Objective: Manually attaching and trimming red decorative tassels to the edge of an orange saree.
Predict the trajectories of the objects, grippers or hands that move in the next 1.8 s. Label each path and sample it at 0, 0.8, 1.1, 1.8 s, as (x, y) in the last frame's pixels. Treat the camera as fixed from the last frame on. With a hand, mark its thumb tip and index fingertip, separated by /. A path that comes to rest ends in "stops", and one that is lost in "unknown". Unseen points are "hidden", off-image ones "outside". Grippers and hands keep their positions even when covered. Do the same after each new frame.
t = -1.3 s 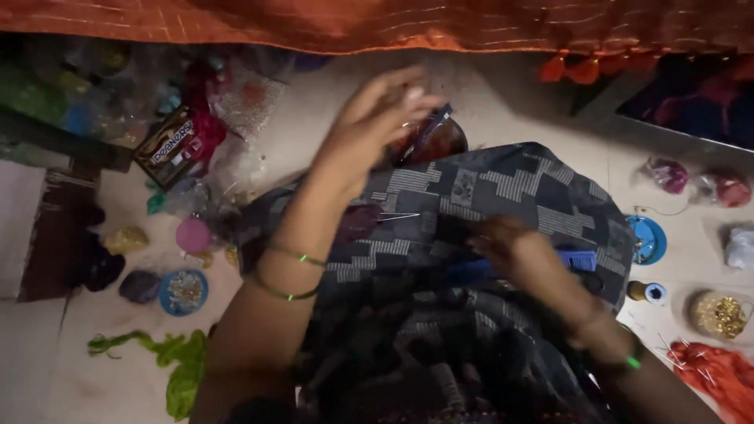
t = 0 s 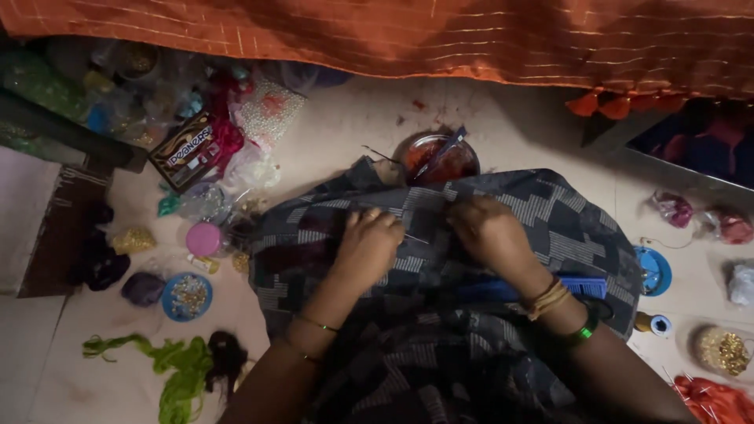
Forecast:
needle with dark maroon thread: (410, 237) (429, 216) (511, 227) hidden
orange saree with tassels: (377, 35) (377, 35) (377, 35) outside
left hand: (391, 242)/(399, 233) (399, 247)/(391, 220) (509, 243)/(504, 243) (567, 119)/(568, 125)
right hand: (450, 224)/(451, 215) (480, 212)/(479, 206) (525, 229)/(531, 223) (586, 140)/(573, 136)

